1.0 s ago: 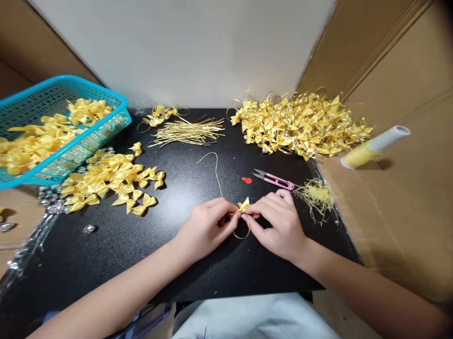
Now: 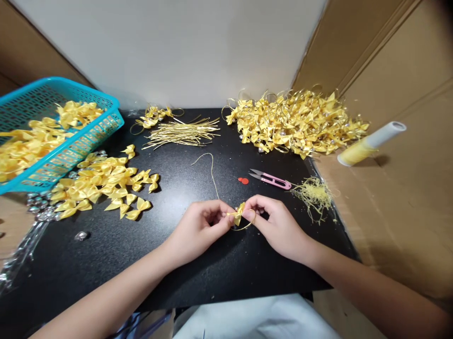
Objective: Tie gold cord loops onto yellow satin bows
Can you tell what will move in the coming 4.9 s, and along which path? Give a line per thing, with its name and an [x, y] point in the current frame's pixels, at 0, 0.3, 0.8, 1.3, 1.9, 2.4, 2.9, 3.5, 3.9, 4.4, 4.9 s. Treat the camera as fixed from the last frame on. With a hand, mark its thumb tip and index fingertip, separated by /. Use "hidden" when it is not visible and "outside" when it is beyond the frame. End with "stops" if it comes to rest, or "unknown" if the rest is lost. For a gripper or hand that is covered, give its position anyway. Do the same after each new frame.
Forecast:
yellow satin bow with gold loop: [238, 214] [238, 215] [234, 215] [249, 232] [278, 199] [302, 197] [299, 198] [299, 199] [297, 198] [306, 194] [278, 206]
pink thread snips: [271, 179] [271, 179] [271, 179] [267, 178] [324, 204] [331, 207] [327, 204] [325, 205] [325, 204] [354, 189] [343, 185]
left hand: [238, 219]/[236, 224] [243, 219]/[236, 226] [235, 214]/[227, 212] [250, 231]/[258, 234] [286, 208]/[286, 189] [308, 210]/[311, 185] [306, 210]/[307, 186] [309, 208]/[305, 188] [309, 207]/[303, 191] [308, 207]/[291, 197] [271, 224]/[280, 224]
right hand: [243, 212]/[242, 217] [243, 210]/[245, 218] [304, 177]/[304, 176] [266, 181]/[273, 180] [334, 208]/[316, 202] [334, 210]/[324, 202] [330, 207]/[321, 202] [328, 207]/[318, 205] [327, 205]/[319, 206] [344, 193]/[346, 192] [340, 190]/[333, 185]

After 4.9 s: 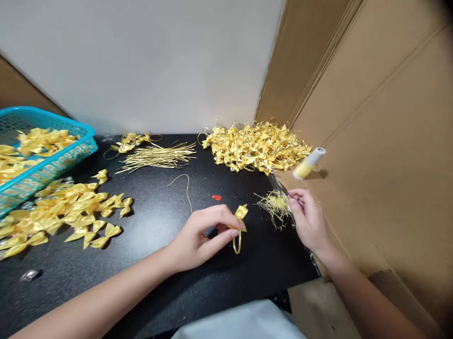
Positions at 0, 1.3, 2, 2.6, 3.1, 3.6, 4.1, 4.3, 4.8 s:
pink thread snips: [291, 196] [265, 220] [306, 203] stops
left hand: [235, 234]/[242, 232] [239, 230]/[242, 231] [232, 220]/[229, 218] [231, 226]/[231, 229] [230, 222]/[229, 223] [231, 222]/[230, 224] [231, 220]/[228, 222] [231, 220]/[227, 222] [227, 221]/[229, 219]
right hand: [291, 200]/[288, 196] [263, 222]/[261, 222] [303, 203]/[304, 199] [238, 221]/[240, 223] [244, 218]/[248, 226] [247, 218]/[248, 225] [248, 216]/[249, 225] [251, 214]/[243, 220] [251, 225]/[243, 220]

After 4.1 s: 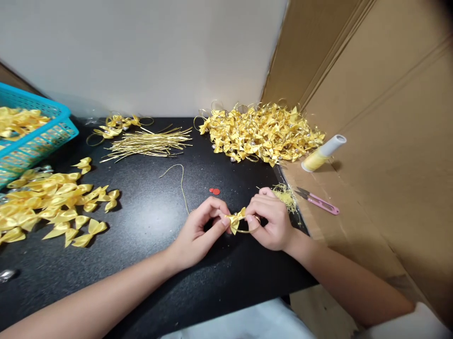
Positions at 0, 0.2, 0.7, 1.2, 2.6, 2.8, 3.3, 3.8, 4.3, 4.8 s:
yellow satin bow with gold loop: [235, 219] [232, 216] [236, 209] [237, 218] [235, 216] [237, 217] [236, 221] [265, 164] [214, 173] [214, 173]
left hand: [230, 219]/[226, 221] [229, 219]/[225, 221] [224, 219]/[227, 218] [225, 228]/[228, 234] [233, 219]/[226, 232] [235, 222]/[228, 234] [233, 228]/[228, 238] [243, 254]/[240, 254] [245, 261]/[238, 256] [244, 259]/[239, 254]
right hand: [248, 215]/[250, 225] [253, 213]/[243, 219] [252, 228]/[243, 221] [247, 212]/[242, 217] [241, 214]/[242, 220] [239, 211]/[246, 224] [241, 211]/[243, 224] [279, 157]/[273, 162] [229, 159]/[234, 139] [203, 171]/[205, 175]

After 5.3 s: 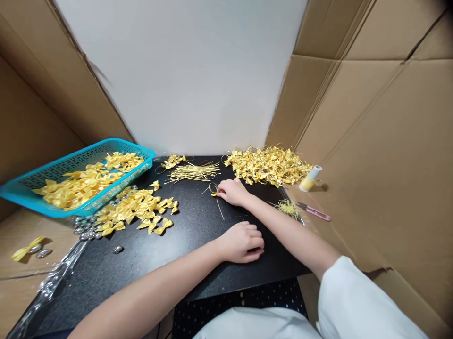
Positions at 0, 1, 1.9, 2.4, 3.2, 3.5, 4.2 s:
red needle threader: [238, 203] [239, 202] [261, 187] hidden hidden hidden hidden
left hand: [263, 253]/[258, 251] [255, 242]/[254, 244] [242, 217]/[237, 219] [238, 206]/[237, 211] [242, 209]/[242, 205] [241, 205]/[239, 206] [243, 212]/[243, 211]
right hand: [217, 196]/[218, 197] [238, 201]/[239, 201] [262, 186]/[261, 188] [247, 197]/[259, 200] [246, 199]/[259, 205] [244, 201]/[258, 207] [248, 204]/[252, 215]

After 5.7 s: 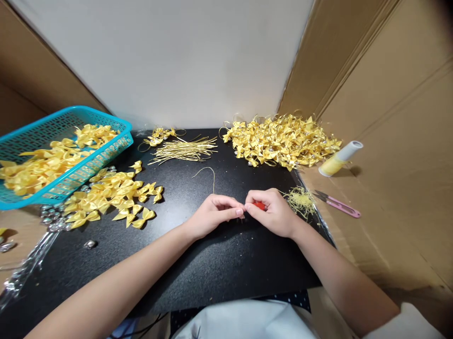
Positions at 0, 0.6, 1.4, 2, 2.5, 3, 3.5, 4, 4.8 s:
red needle threader: [260, 205] [260, 205] [261, 205] [260, 205] [260, 205] [260, 205] [253, 203] [246, 202] [242, 199]
thin sewing needle: [241, 216] [242, 216] [241, 216] [241, 215] [241, 215] [242, 215] hidden hidden [233, 203]
left hand: [245, 213]/[244, 217] [247, 214]/[245, 218] [246, 213]/[245, 216] [246, 212]/[245, 215] [246, 212]/[245, 216] [246, 212]/[246, 215] [245, 212]/[245, 214] [243, 209]/[242, 210] [220, 215]/[221, 210]
right hand: [246, 207]/[254, 217] [247, 207]/[253, 216] [247, 207]/[256, 217] [247, 206]/[255, 216] [248, 206]/[254, 216] [247, 206]/[255, 217] [247, 203]/[252, 213] [247, 201]/[253, 208] [243, 198]/[248, 207]

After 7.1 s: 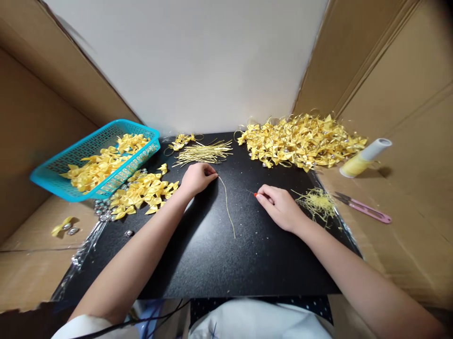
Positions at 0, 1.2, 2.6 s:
left hand: [217, 177]/[214, 177] [250, 200]/[247, 204] [248, 194]/[246, 199]

